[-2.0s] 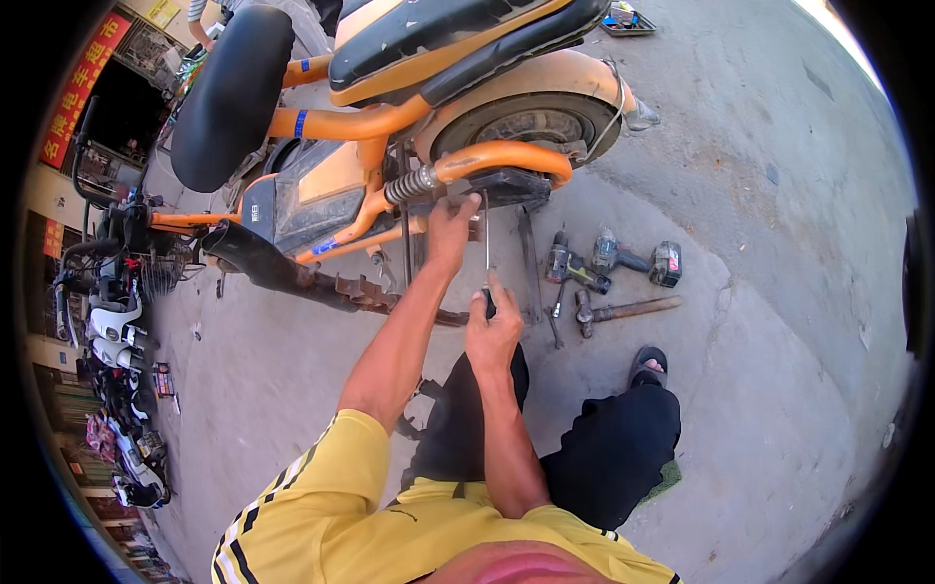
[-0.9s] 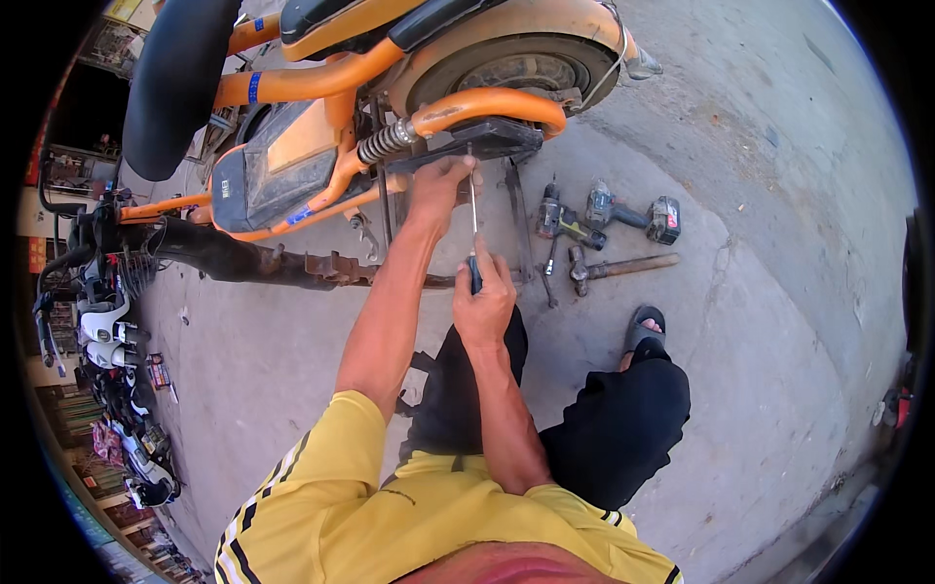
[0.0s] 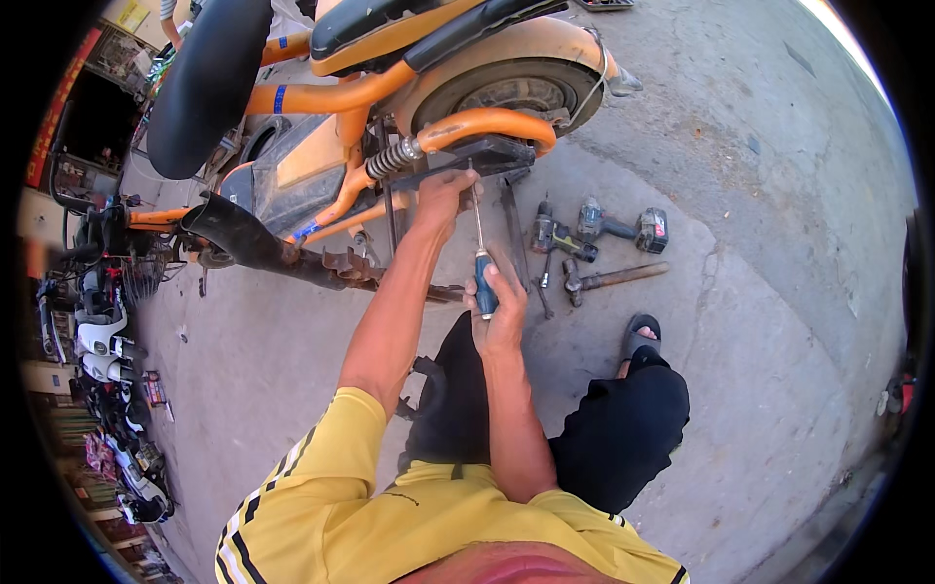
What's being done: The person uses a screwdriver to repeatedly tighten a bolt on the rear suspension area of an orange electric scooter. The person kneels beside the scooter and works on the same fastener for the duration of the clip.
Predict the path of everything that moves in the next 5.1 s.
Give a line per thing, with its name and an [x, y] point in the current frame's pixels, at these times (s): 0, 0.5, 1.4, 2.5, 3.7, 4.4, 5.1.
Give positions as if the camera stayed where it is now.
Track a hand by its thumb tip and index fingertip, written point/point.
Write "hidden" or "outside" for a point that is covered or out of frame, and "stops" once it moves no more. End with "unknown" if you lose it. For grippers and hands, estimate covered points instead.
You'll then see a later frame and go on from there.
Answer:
blue-handled screwdriver: [479, 244] [477, 244] [467, 237] [497, 235] [581, 230] [542, 228] [549, 160]
left hand: [474, 171]/[476, 178] [458, 159]/[455, 144] [464, 156]/[463, 143] [466, 147]/[464, 139] [470, 147]/[468, 136] [463, 147]/[459, 140] [437, 157]/[440, 157]
right hand: [487, 266]/[482, 250] [479, 271]/[480, 250] [459, 271]/[470, 248] [498, 270]/[511, 249] [600, 295]/[608, 258] [574, 279]/[588, 262] [592, 185]/[586, 165]

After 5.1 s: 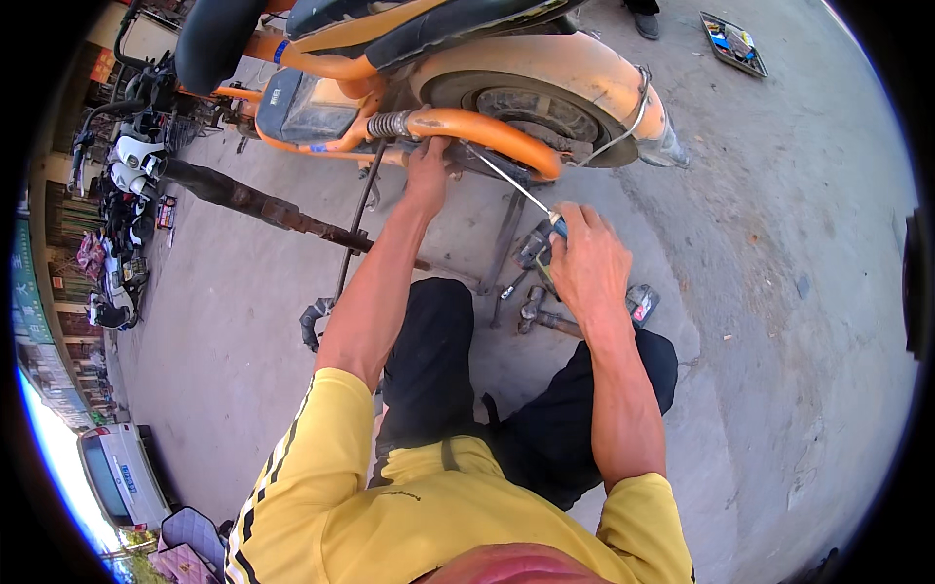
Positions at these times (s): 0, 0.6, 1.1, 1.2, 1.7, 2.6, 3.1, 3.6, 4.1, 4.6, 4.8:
blue-handled screwdriver: [526, 193] [525, 185] [498, 171] [509, 172] [495, 216] [435, 240] stops
left hand: [442, 135]/[451, 134] [438, 138]/[455, 142] [436, 146]/[442, 144] [438, 165]/[437, 164] [459, 287]/[457, 274] [411, 291]/[409, 286] [417, 284]/[416, 281] [424, 272]/[423, 265] stops
right hand: [559, 239]/[564, 216] [563, 215]/[567, 199] [519, 220]/[526, 205] [515, 225]/[523, 209] [487, 202]/[501, 173] [478, 150]/[498, 136] stops

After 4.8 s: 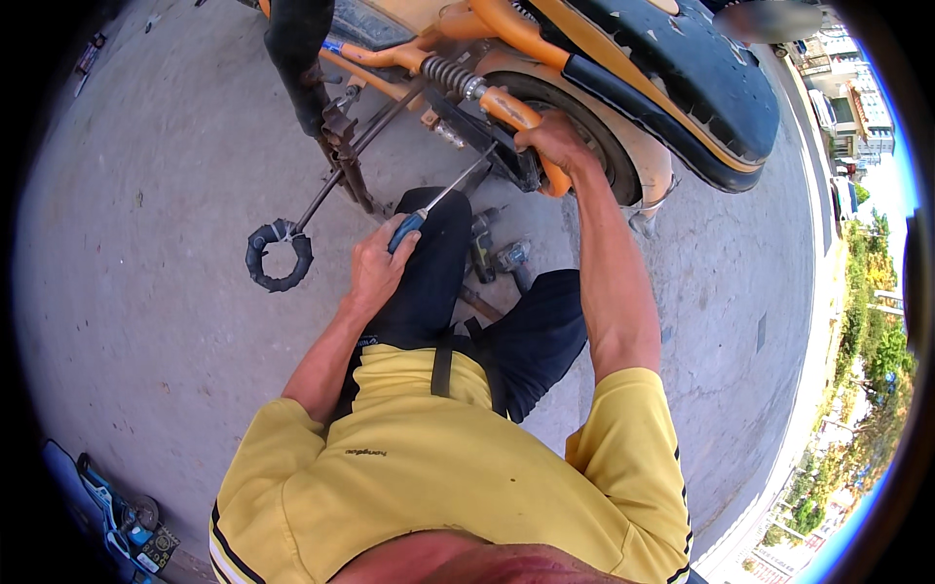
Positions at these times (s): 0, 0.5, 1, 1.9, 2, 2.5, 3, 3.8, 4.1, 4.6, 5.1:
left hand: [414, 234]/[405, 217] [413, 225]/[404, 205] [418, 221]/[417, 228] [417, 225]/[403, 221] [413, 223]/[397, 221] [404, 217]/[405, 225] [398, 225]/[396, 229] [404, 224]/[398, 237] [417, 231]/[404, 233] [402, 218]/[398, 230] [382, 222]/[384, 228]
right hand: [517, 144]/[528, 137] [517, 143]/[528, 137] [518, 148]/[525, 139] [515, 151]/[517, 131] [513, 151]/[517, 133] [516, 152]/[522, 136] [517, 154]/[521, 128] [517, 155]/[522, 126] [512, 148]/[532, 122] [514, 156]/[541, 127] [437, 189]/[425, 191]

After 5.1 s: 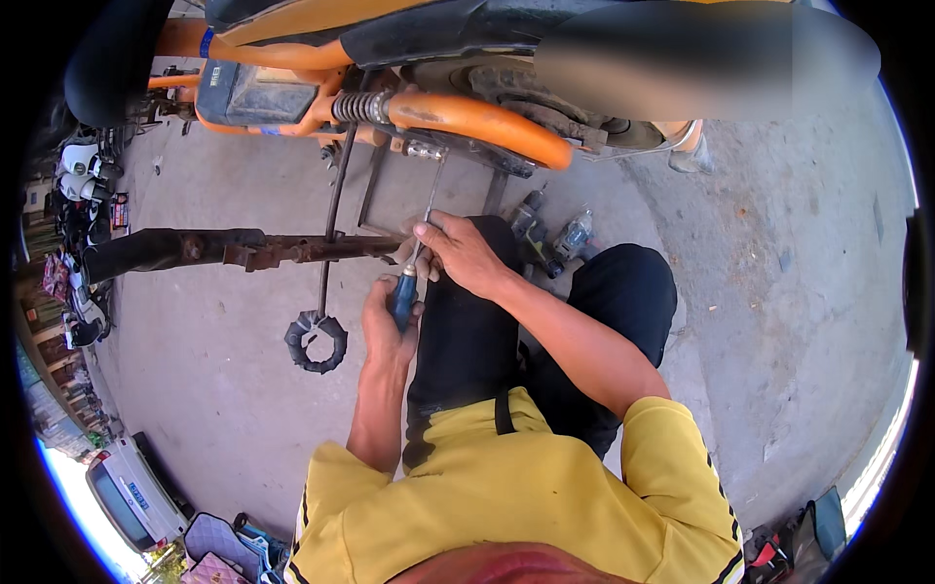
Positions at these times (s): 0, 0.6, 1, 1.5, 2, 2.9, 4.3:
left hand: [389, 279]/[394, 283] [393, 290]/[392, 302] [405, 290]/[384, 293] [406, 290]/[384, 286] [384, 285]/[389, 296] [429, 290]/[406, 284] [414, 279]/[397, 276]
right hand: [419, 226]/[415, 230] [419, 212]/[410, 223] [420, 207]/[412, 216] [417, 202]/[414, 210] [416, 195]/[413, 210] [441, 152]/[441, 120] [447, 152]/[454, 116]

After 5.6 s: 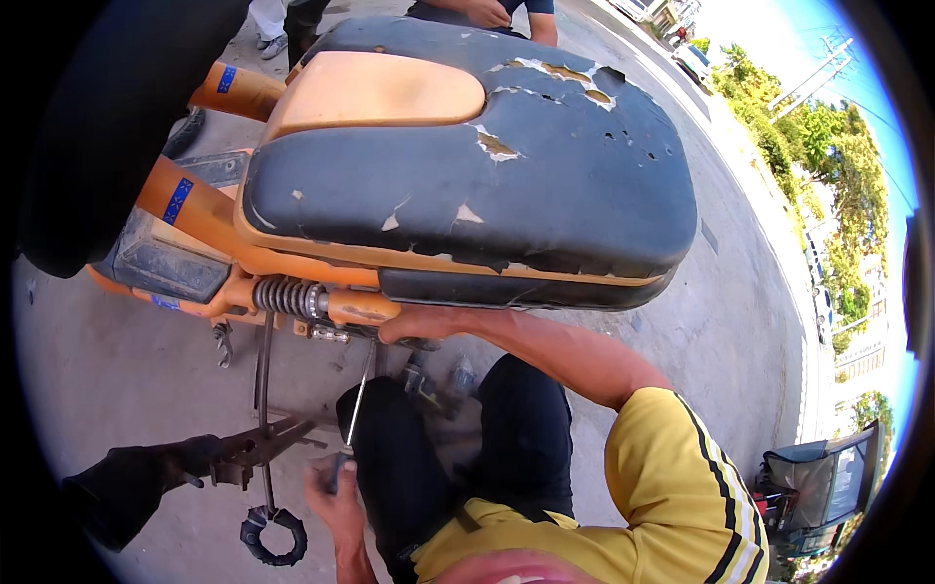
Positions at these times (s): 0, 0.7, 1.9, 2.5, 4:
left hand: [345, 461]/[335, 461] [347, 466]/[338, 466] [323, 455]/[325, 461] [333, 464]/[322, 463] [347, 454]/[350, 461]
right hand: [385, 346]/[382, 329] [379, 336]/[368, 312] [369, 339]/[363, 323] [375, 338]/[360, 312] [388, 329]/[383, 302]

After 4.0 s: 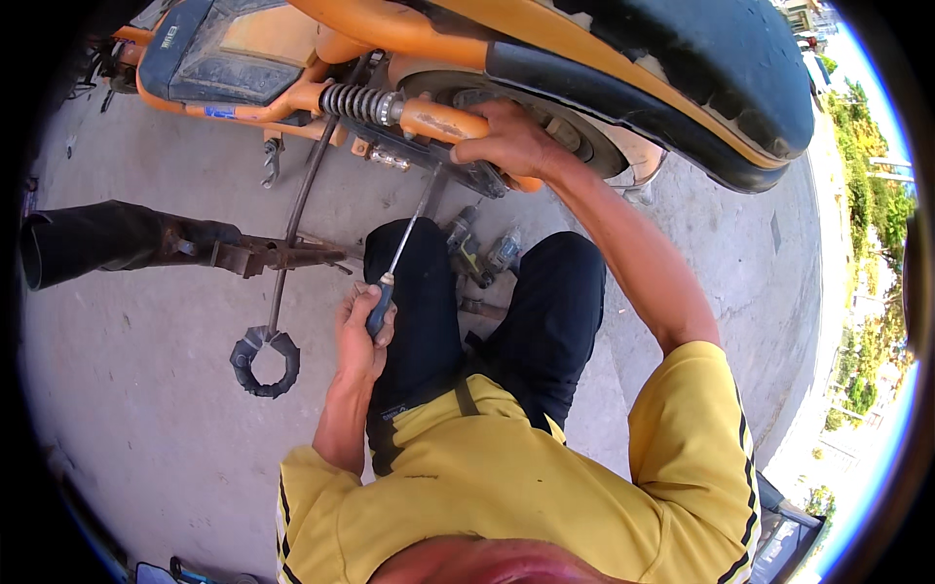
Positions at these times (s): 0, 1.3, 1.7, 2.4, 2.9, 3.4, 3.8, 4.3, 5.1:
blue-handled screwdriver: [399, 254] [398, 250] [408, 243] [393, 250] [398, 242] [394, 251] stops
left hand: [372, 287]/[372, 296] [377, 283]/[376, 293] [391, 295]/[382, 288] [380, 285]/[367, 291] [384, 287]/[373, 285] [376, 291]/[372, 297] [365, 291]/[357, 289] [358, 293]/[345, 290] [378, 293]/[357, 301]
right hand: [458, 161]/[458, 138] [461, 158]/[471, 137] [469, 145]/[462, 128] [461, 154]/[456, 134] [453, 155]/[459, 127] [436, 170]/[429, 135] [448, 160]/[452, 131] [444, 164]/[442, 137] [444, 173]/[428, 150]

